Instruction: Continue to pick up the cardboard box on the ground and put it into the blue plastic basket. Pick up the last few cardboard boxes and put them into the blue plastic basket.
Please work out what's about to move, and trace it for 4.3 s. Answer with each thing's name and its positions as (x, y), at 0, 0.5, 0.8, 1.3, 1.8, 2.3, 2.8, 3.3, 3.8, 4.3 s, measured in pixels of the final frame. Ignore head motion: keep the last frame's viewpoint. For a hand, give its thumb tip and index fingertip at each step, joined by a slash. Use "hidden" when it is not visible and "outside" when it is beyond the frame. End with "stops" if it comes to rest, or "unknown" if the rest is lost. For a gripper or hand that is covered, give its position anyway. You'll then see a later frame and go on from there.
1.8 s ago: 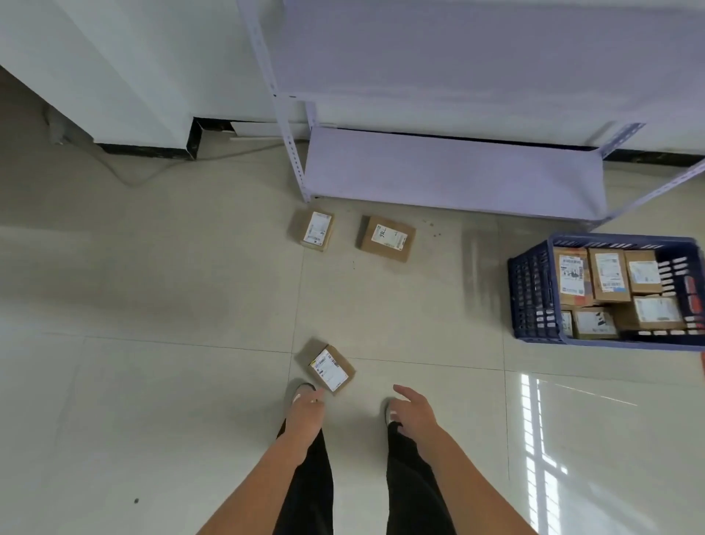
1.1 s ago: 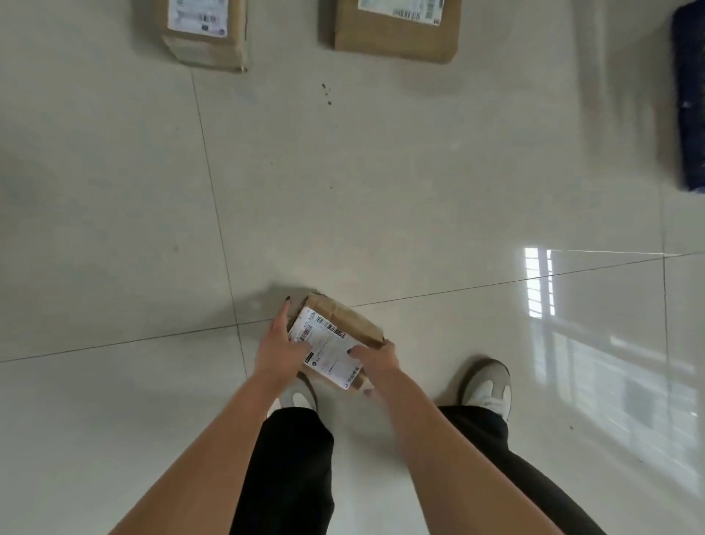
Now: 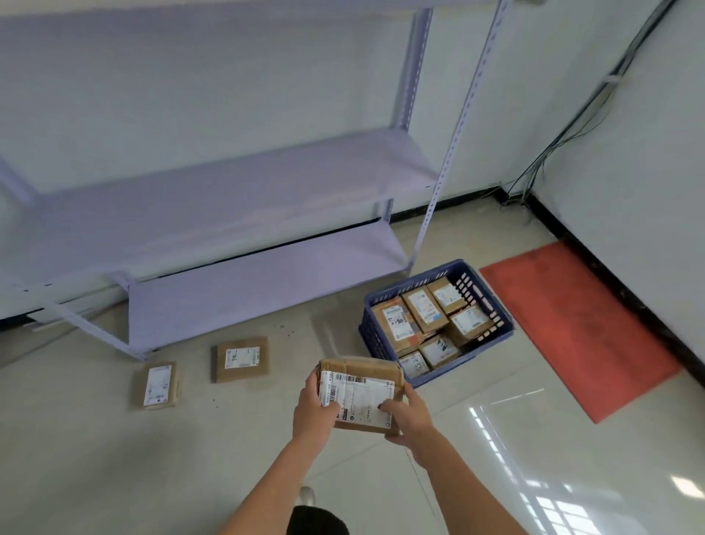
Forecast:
small cardboard box with white label: (359, 395) (455, 338) (472, 314) (457, 331) (444, 347) (443, 347) (445, 343) stops
left hand: (332, 406)/(324, 368) (444, 345)/(428, 324) (463, 318)/(445, 302) (455, 336)/(436, 323) (438, 353)/(427, 345) (437, 350)/(425, 346) (437, 347)/(425, 341) (447, 335)/(425, 332) (411, 387)/(387, 377) (215, 478)/(202, 461)
right hand: (382, 408)/(392, 380) (478, 335)/(477, 319) (495, 312)/(488, 301) (475, 334)/(473, 326) (459, 341)/(463, 341) (455, 330)/(462, 336) (463, 334)/(466, 339) (484, 323)/(473, 322) (467, 331)/(454, 318) (302, 427)/(302, 400)

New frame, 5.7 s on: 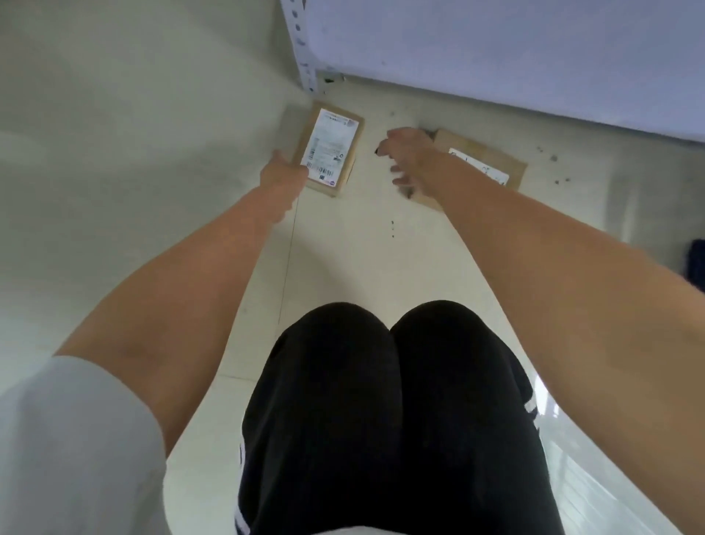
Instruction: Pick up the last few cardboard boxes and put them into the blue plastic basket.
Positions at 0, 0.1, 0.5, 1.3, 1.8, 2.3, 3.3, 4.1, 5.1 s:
small cardboard box with white label: (329, 148) (329, 148) (321, 145) hidden hidden hidden hidden outside outside
right hand: (375, 153)/(384, 137) (365, 145)/(375, 132) (341, 140)/(345, 119) unknown

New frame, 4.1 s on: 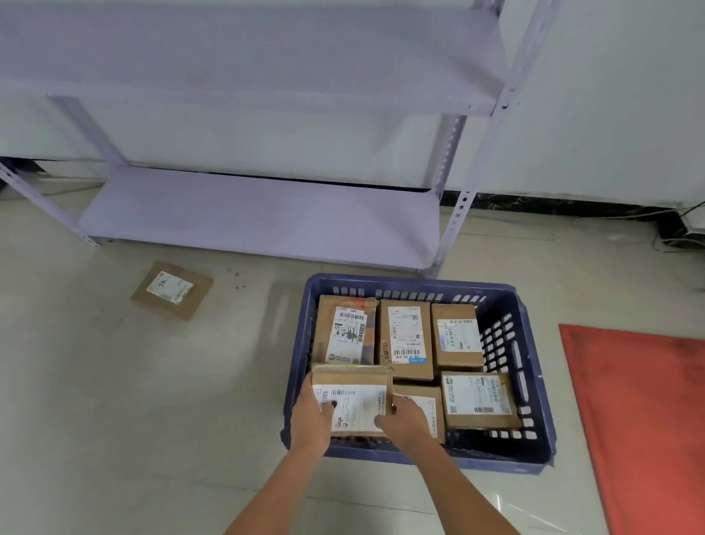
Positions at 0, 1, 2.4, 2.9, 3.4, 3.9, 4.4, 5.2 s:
small cardboard box with white label: (351, 402) (341, 413) (343, 410) (331, 409) stops
flat cardboard box marked 7786: (172, 289) (172, 289) (172, 289) (172, 289) (172, 289) (172, 289) (172, 289) (186, 292)
left hand: (330, 402)/(314, 371) (310, 406)/(306, 402) (318, 395)/(321, 396) (222, 362)/(221, 355) outside outside outside (151, 293)/(151, 280)
right hand: (379, 419)/(378, 409) (364, 401)/(375, 416) (367, 412)/(378, 415) (328, 361)/(340, 348) outside outside outside/(58, 240) unknown

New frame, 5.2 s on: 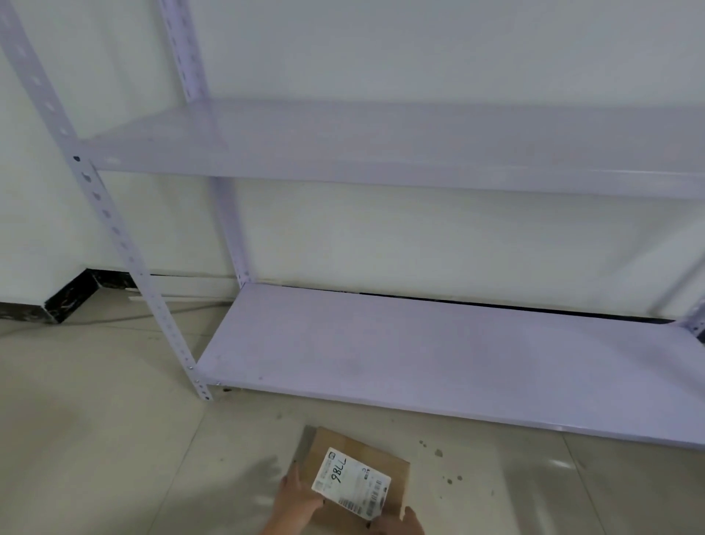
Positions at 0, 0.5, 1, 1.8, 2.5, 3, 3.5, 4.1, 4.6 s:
flat cardboard box marked 7786: (352, 484) (363, 440) outside hidden hidden outside outside outside outside
left hand: (328, 500)/(300, 463) (331, 470)/(321, 431) outside unknown

